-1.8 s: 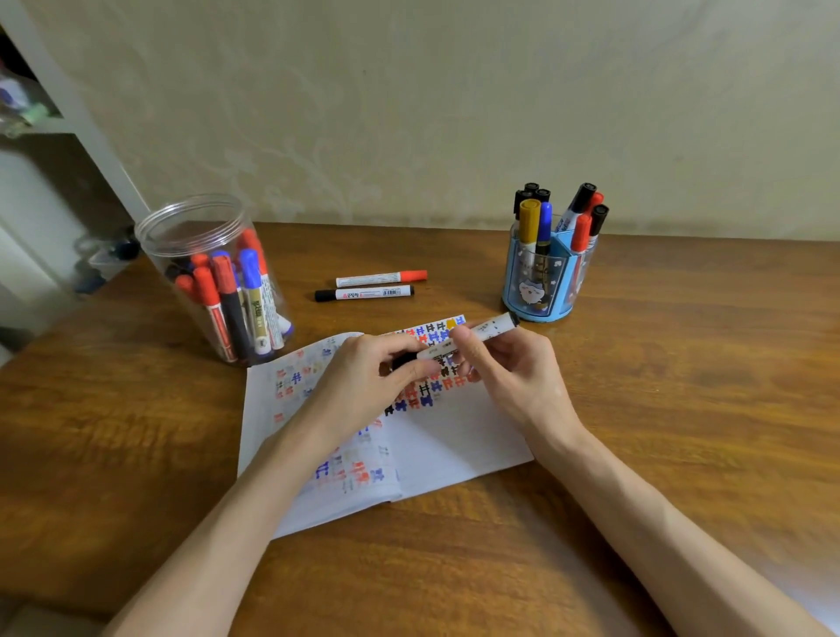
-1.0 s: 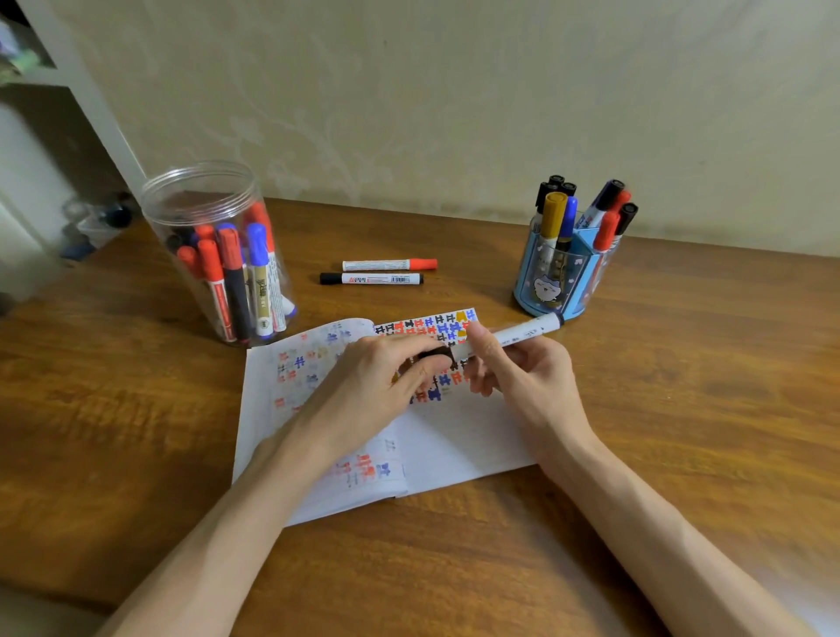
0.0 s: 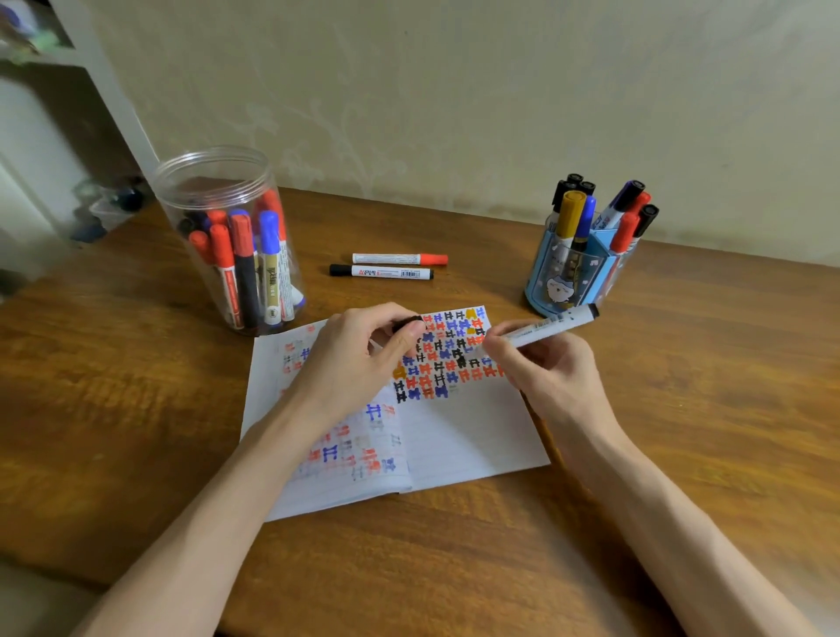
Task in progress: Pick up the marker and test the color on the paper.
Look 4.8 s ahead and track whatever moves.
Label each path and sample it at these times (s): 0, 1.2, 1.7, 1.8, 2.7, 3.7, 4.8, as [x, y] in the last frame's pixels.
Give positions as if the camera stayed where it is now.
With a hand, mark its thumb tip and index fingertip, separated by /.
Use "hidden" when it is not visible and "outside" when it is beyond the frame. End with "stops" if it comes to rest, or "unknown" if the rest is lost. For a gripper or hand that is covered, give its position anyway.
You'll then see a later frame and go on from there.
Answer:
white marker with black cap: [538, 331] [502, 350] [503, 351] [502, 352] [521, 330] [497, 338] [215, 375]
left hand: [420, 323]/[427, 324] [420, 329]/[418, 319] [416, 328]/[416, 310] [415, 330]/[415, 311] [438, 358]/[444, 337] [438, 354]/[446, 331] [204, 337]/[218, 327]
right hand: [489, 338]/[490, 342] [462, 361]/[465, 365] [461, 363]/[464, 368] [462, 363]/[465, 369] [480, 332]/[480, 336] [480, 340]/[472, 339] [340, 394]/[329, 375]

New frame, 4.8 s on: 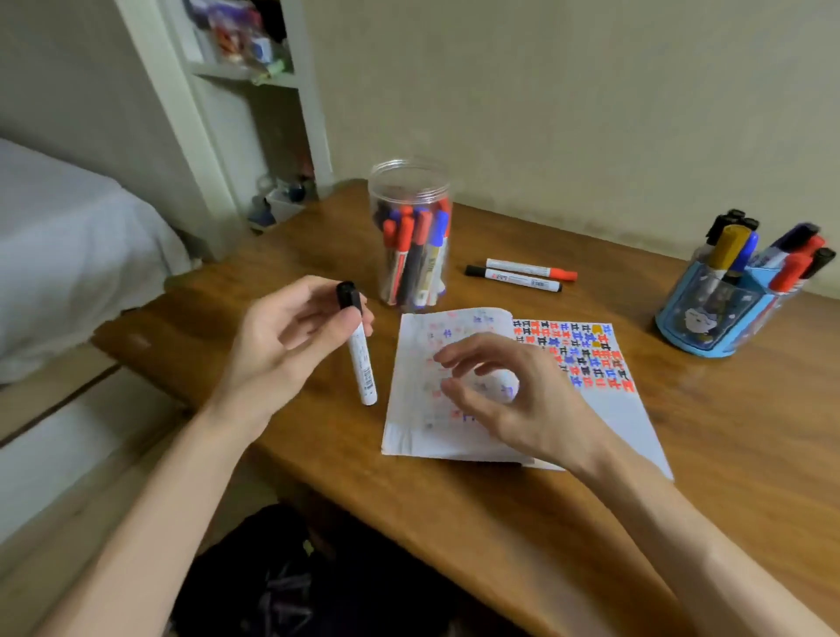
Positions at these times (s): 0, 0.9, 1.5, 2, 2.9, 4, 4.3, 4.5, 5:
white marker with black cap: [513, 278] [513, 278] [513, 278] [513, 278] [630, 338] [652, 331] [615, 351] [611, 351] [602, 352]
left hand: [358, 313]/[364, 307] [80, 503]/[95, 488] [347, 395]/[353, 388] [440, 296]/[450, 277] [544, 365]/[550, 346] [514, 343]/[525, 342] [514, 348]/[517, 335] [514, 350]/[518, 337] [505, 352]/[508, 337]
right hand: [445, 379]/[437, 362] [214, 436]/[211, 425] [472, 378]/[466, 372] [541, 376]/[536, 364] [591, 335]/[570, 356] [601, 335]/[590, 357] [555, 364]/[554, 369] [555, 365]/[556, 370] [551, 367]/[555, 376]

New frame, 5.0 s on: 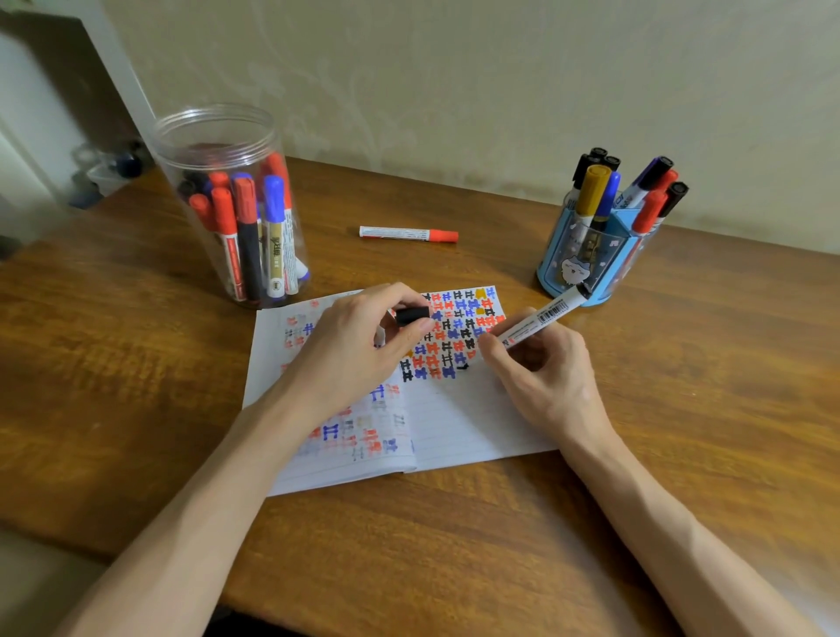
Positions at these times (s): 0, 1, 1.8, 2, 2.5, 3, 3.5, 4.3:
white marker with black cap: [529, 326] [527, 327] [542, 322] [551, 319] [509, 327] [510, 329] [482, 320] [255, 86]
left hand: [430, 324]/[433, 305] [425, 313]/[430, 296] [432, 342]/[435, 318] [439, 348]/[444, 326] [443, 343]/[452, 319] [439, 342]/[455, 323] [435, 312]/[437, 302] outside
right hand: [483, 335]/[489, 345] [479, 340]/[483, 348] [487, 330]/[489, 338] [507, 320]/[504, 327] [498, 323]/[479, 324] [494, 328]/[473, 337] [521, 329]/[518, 324] [351, 288]/[343, 256]

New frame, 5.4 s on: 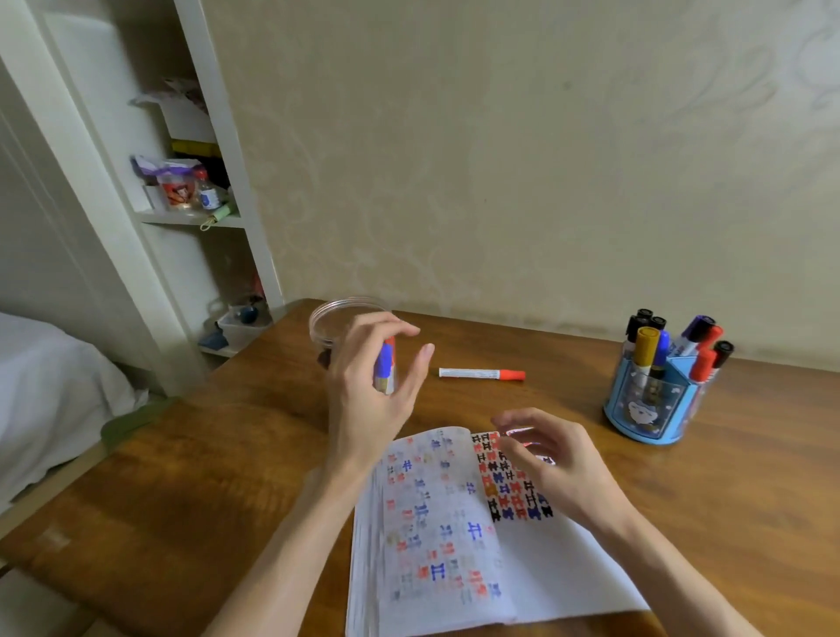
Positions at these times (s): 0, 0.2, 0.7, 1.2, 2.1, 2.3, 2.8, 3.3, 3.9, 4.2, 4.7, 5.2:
white marker with red cap: [482, 374] [482, 374] [506, 380] [565, 397] [641, 475] [641, 475] [640, 483] [629, 470] [658, 462] [637, 470] [636, 478] [630, 478]
left hand: [424, 347]/[406, 331] [484, 376]/[489, 361] [520, 383]/[510, 358] [564, 394]/[556, 382] [588, 492]/[596, 501] [588, 495]/[592, 513] [584, 503]/[589, 525] [587, 497]/[581, 476] [540, 456]/[544, 455] [542, 463]/[540, 450] [548, 479]/[542, 457] [544, 479]/[538, 457]
right hand: [501, 440]/[494, 425] [553, 459]/[547, 447] [597, 467]/[590, 451] [610, 474]/[602, 460] [611, 471]/[599, 488] [609, 476]/[599, 489] [605, 488]/[597, 500] [609, 460]/[600, 483] [628, 453]/[622, 473] [601, 467]/[602, 477] [599, 483]/[597, 491] [591, 485]/[594, 495]

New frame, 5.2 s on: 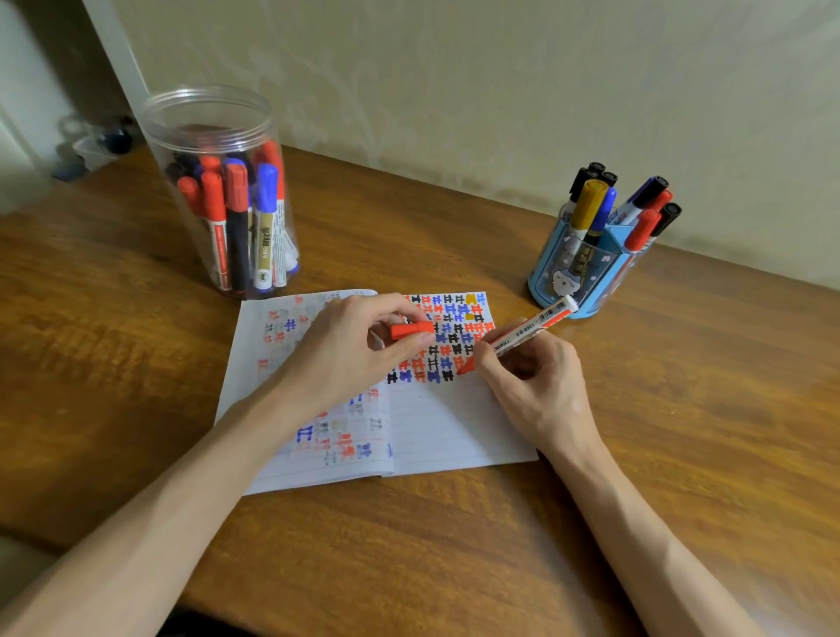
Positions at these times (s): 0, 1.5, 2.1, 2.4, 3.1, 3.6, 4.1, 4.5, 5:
white marker with red cap: [518, 336] [516, 340] [533, 325] [526, 329] [486, 325] [473, 331] [466, 318] [321, 301] outside
left hand: [429, 335]/[428, 313] [428, 336]/[427, 319] [436, 339]/[435, 319] [442, 344]/[442, 321] [436, 337]/[446, 312] [420, 334]/[440, 306] [427, 312]/[431, 299] [308, 256]/[313, 247] outside
right hand: [478, 343]/[479, 352] [474, 350]/[478, 357] [502, 325]/[499, 322] [532, 318]/[512, 320] [517, 319]/[507, 323] [499, 335]/[494, 332] [491, 336]/[484, 331] [396, 369]/[390, 342] [132, 381]/[95, 346]

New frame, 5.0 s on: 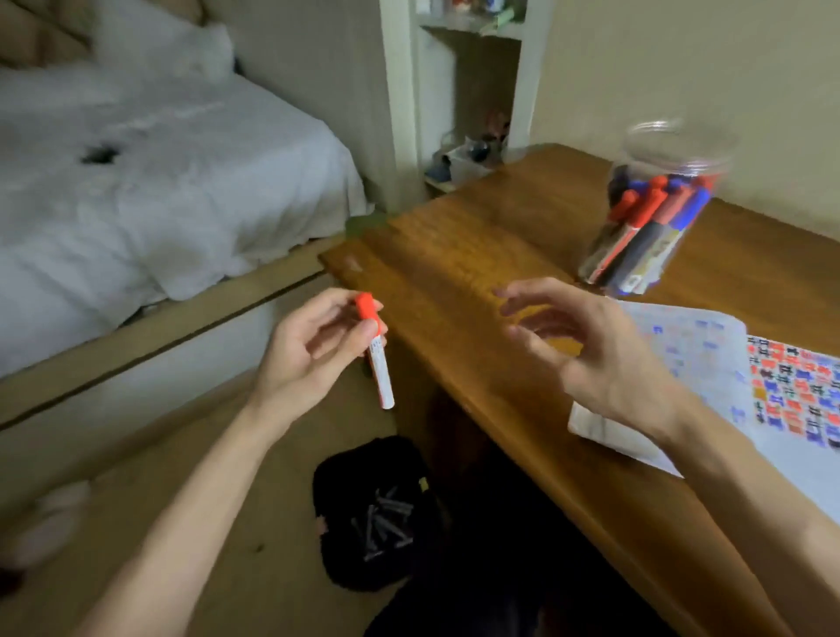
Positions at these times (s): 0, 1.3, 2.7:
clear plastic jar of markers: [654, 210] [585, 196] [768, 222]
left hand: [379, 324]/[381, 310] [615, 247]/[541, 165] [729, 279]/[708, 219]
right hand: [518, 328]/[507, 298] [687, 351]/[690, 310] [730, 370]/[752, 342]

